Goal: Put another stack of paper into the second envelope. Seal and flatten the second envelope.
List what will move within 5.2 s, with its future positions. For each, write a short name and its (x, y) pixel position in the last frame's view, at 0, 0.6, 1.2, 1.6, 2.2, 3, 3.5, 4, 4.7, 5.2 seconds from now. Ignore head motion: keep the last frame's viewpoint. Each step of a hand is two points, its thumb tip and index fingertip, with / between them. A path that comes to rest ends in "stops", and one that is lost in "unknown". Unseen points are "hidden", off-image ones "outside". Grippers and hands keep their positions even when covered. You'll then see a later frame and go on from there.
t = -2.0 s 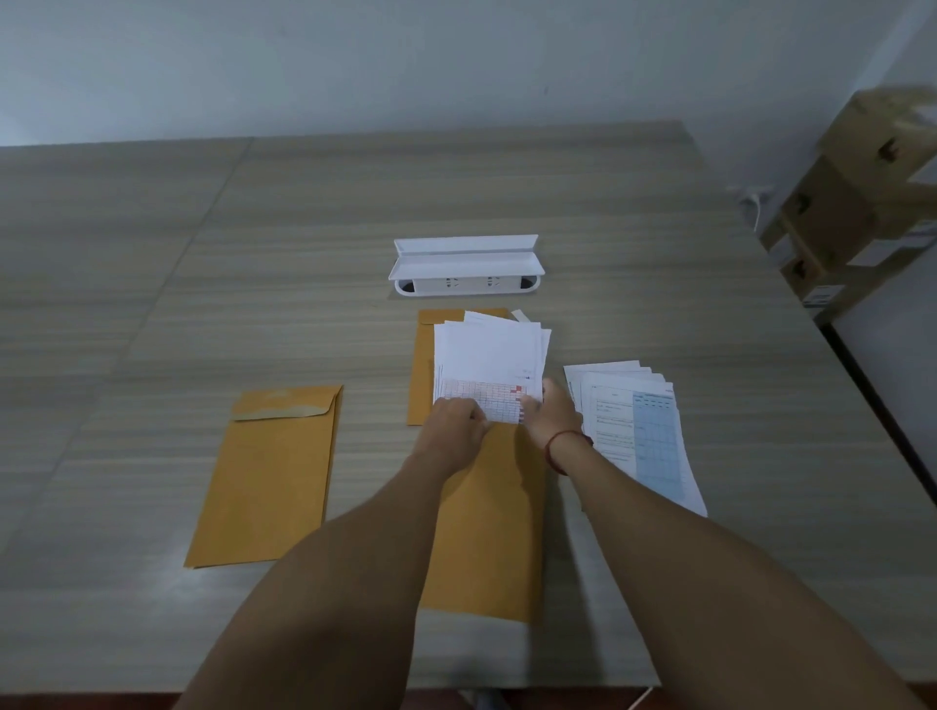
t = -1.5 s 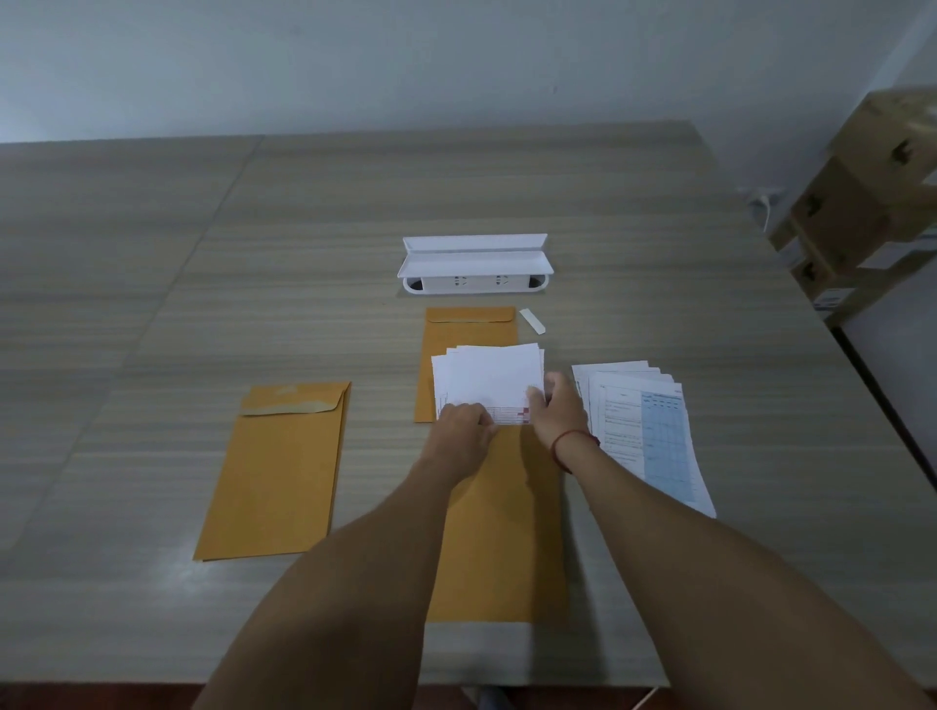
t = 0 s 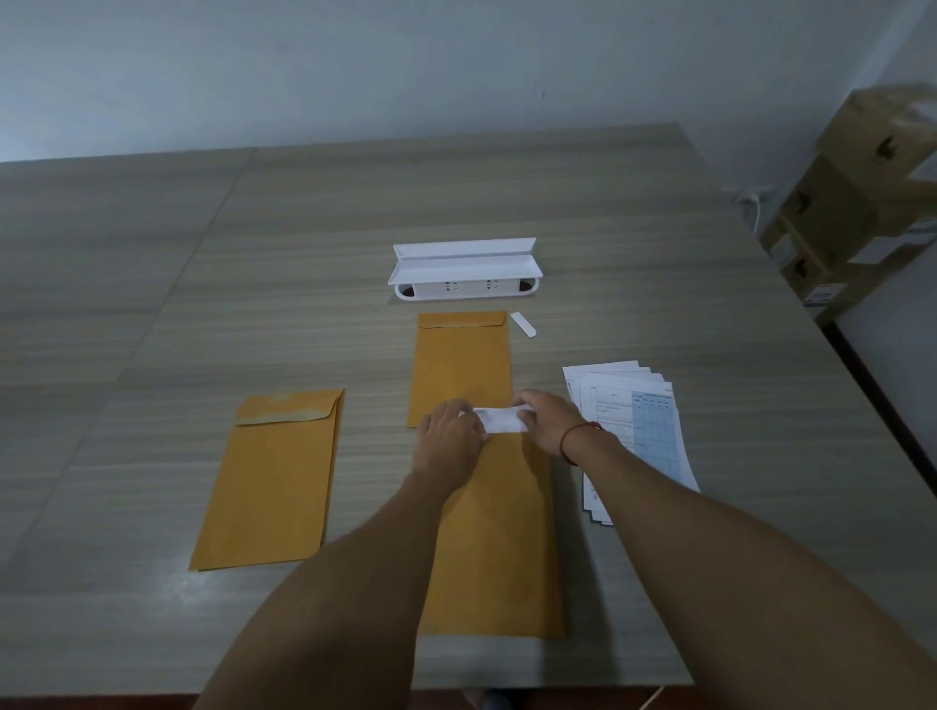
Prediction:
manila envelope: (490, 524) (490, 528) (487, 523) (480, 530) (481, 535) (480, 548) (482, 549) (486, 547) (481, 551) (482, 541)
white adhesive backing strip: hidden hidden (475, 424) (475, 424) (475, 424) (475, 424) (475, 424) (464, 436) (512, 413) (520, 356)
left hand: (483, 426)/(480, 424) (477, 430)/(476, 425) (474, 424)/(469, 432) (471, 432)/(468, 438) (472, 431)/(467, 438) (474, 445)/(473, 448) (472, 459)/(452, 433) (470, 459)/(440, 434) (473, 462)/(443, 446) (483, 461)/(466, 417)
right hand: (522, 410)/(510, 410) (524, 418)/(508, 413) (515, 425)/(495, 426) (505, 437)/(495, 433) (488, 461)/(500, 443) (496, 472)/(506, 457) (503, 463)/(509, 444) (494, 438)/(502, 435) (545, 418)/(542, 420) (550, 382)/(544, 380)

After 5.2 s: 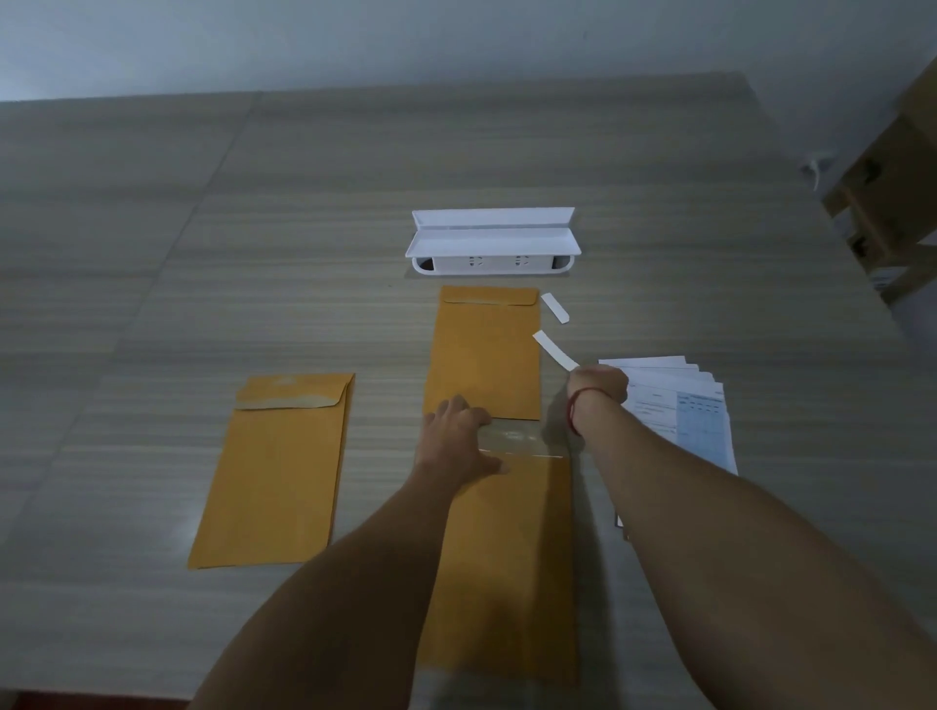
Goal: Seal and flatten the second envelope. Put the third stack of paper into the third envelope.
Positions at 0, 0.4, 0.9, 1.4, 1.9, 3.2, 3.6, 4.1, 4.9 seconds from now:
manila envelope: (502, 553) (501, 549) (509, 551) (503, 551) (501, 548) (482, 354) (482, 349) stops
manila envelope: (278, 468) (278, 468) (278, 468) (278, 468) (278, 468) (278, 468) (278, 468) (313, 458) (314, 468)
left hand: (507, 465)/(488, 413) (509, 462)/(487, 431) (508, 495)/(504, 459) (487, 499)/(484, 460) (461, 513)/(431, 478) (453, 339)/(429, 323) (443, 341)/(418, 326) (280, 409)/(248, 410) (224, 448)/(210, 459)
right hand: (585, 378)/(578, 375) (555, 420)/(549, 428) (533, 467)/(553, 453) (524, 496)/(515, 455) (549, 518)/(570, 472) (517, 339)/(515, 332) (501, 340)/(505, 336) (353, 405)/(367, 393) (330, 444)/(348, 424)

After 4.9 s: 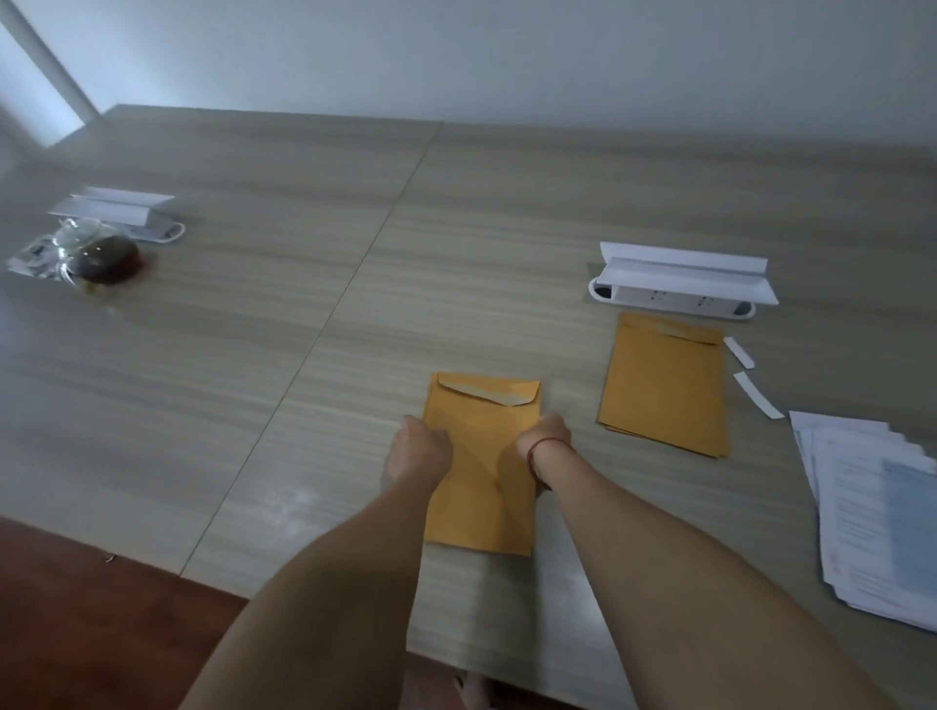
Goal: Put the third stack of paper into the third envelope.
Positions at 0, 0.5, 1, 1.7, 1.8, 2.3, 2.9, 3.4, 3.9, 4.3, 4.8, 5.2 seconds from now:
manila envelope: (482, 463) (667, 532) (692, 560) (717, 555) (736, 562) (786, 559) stops
paper stack with blue table: (876, 515) (876, 515) (876, 515) (876, 515) (876, 515) (825, 510) (812, 506) (812, 508) (811, 511) (809, 513) (805, 520) (815, 507)
left hand: (438, 427)/(419, 434) (623, 492)/(599, 488) (668, 508)/(638, 463) (686, 484)/(651, 445) (706, 478)/(676, 454) (855, 530)/(817, 506) (852, 540)/(809, 500) (857, 542)/(812, 502) (858, 542)/(811, 503) (866, 544)/(817, 508) (866, 547)/(851, 530) (871, 516)/(902, 519)
right hand: (529, 442)/(538, 427) (739, 512)/(727, 498) (741, 517)/(727, 471) (726, 483)/(725, 444) (759, 475)/(753, 463) (916, 551)/outside (923, 548)/(929, 545) (919, 546)/outside (912, 549)/(932, 547) (918, 549)/(926, 548) (899, 555)/(919, 556) (899, 518)/(929, 537)

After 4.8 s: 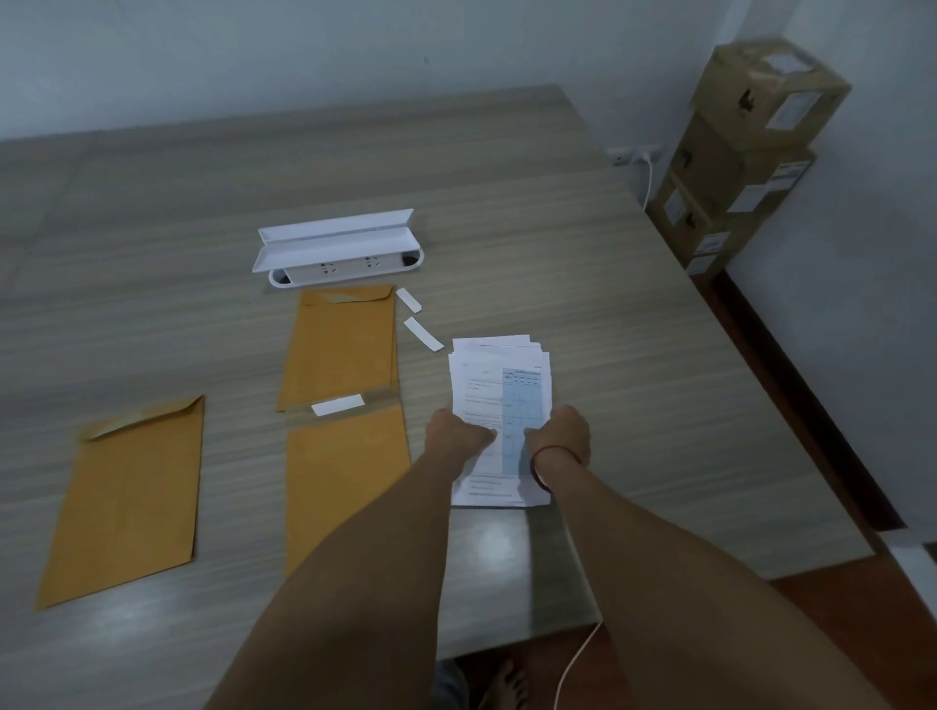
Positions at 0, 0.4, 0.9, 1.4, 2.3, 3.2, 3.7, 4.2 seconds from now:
manila envelope: (346, 483) (346, 483) (346, 483) (346, 483) (304, 504) (287, 508) (292, 512) (296, 489)
paper stack with blue table: (501, 425) (498, 413) (443, 396) (338, 396) (352, 335) (340, 331) (341, 346) (315, 357)
left hand: (493, 436)/(484, 426) (480, 411)/(495, 405) (414, 384)/(402, 384) (295, 387)/(292, 367) (345, 464)/(329, 423) (341, 453)/(322, 428) (332, 427)/(328, 430) (321, 403)/(317, 409)
right hand: (529, 430)/(546, 424) (511, 403)/(542, 407) (485, 380)/(479, 369) (372, 406)/(365, 403) (381, 354)/(382, 348) (367, 348)/(368, 345) (372, 359)/(377, 360) (356, 383)/(363, 384)

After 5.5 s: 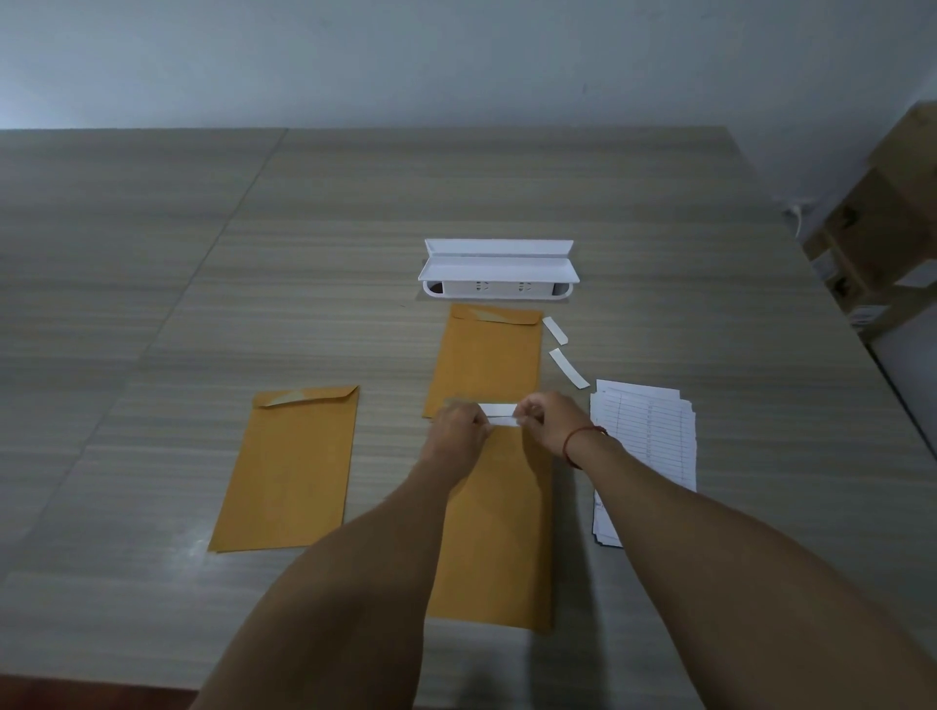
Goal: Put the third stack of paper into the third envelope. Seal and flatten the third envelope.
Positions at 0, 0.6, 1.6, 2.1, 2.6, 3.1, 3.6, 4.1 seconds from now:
white adhesive backing strip: (496, 410) (496, 410) (496, 410) (481, 425) (481, 426) (481, 427) (559, 391) (565, 393)
left hand: (487, 426)/(482, 430) (488, 425)/(481, 427) (481, 454)/(452, 407) (481, 454)/(452, 407) (481, 454)/(452, 408) (480, 454)/(452, 408) (481, 455)/(452, 411) (483, 456)/(459, 398)
right hand: (520, 418)/(513, 418) (513, 435)/(515, 439) (506, 430)/(505, 428) (504, 426)/(507, 425) (503, 427)/(505, 424) (503, 425)/(506, 428) (569, 413)/(565, 414) (539, 415)/(536, 410)

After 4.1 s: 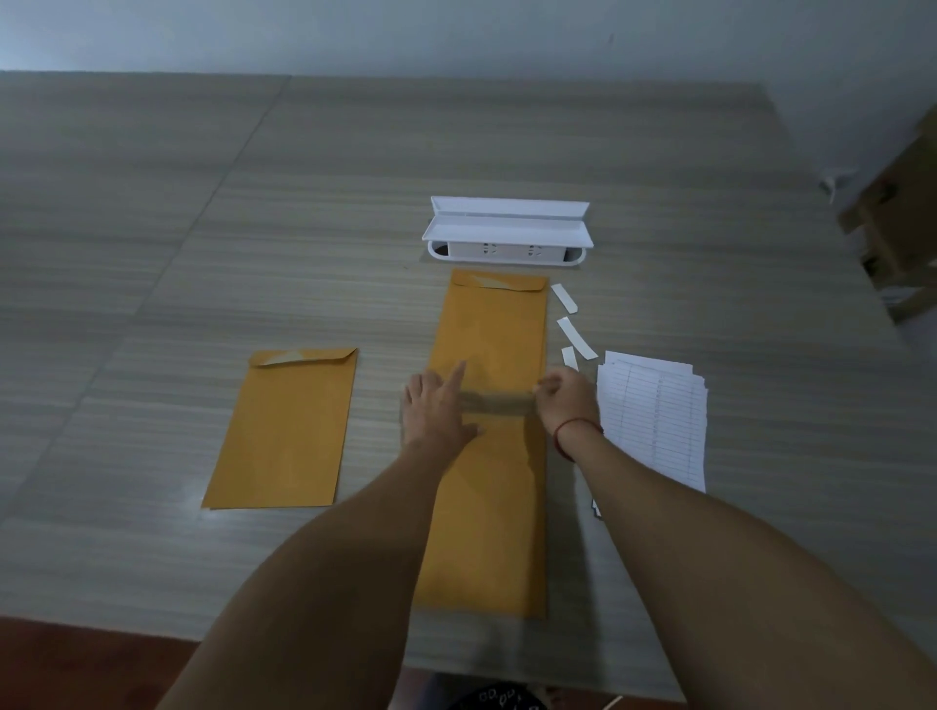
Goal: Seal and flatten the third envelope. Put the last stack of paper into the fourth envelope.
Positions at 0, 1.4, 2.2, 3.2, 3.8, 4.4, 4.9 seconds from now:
manila envelope: (483, 505) (471, 507) (478, 460) (493, 332) stops
manila envelope: (286, 427) (286, 427) (286, 427) (286, 427) (315, 429) (333, 440) (484, 473)
left hand: (483, 425)/(460, 363) (452, 475)/(422, 430) (467, 426)/(409, 416) (461, 314)/(429, 309) (267, 389)/(241, 401) (293, 410)/(253, 423) (468, 459)/(413, 440)
right hand: (543, 384)/(540, 380) (496, 470)/(495, 432) (515, 421)/(529, 410) (514, 323)/(514, 321) (320, 384)/(346, 376) (342, 401)/(365, 397) (525, 460)/(524, 450)

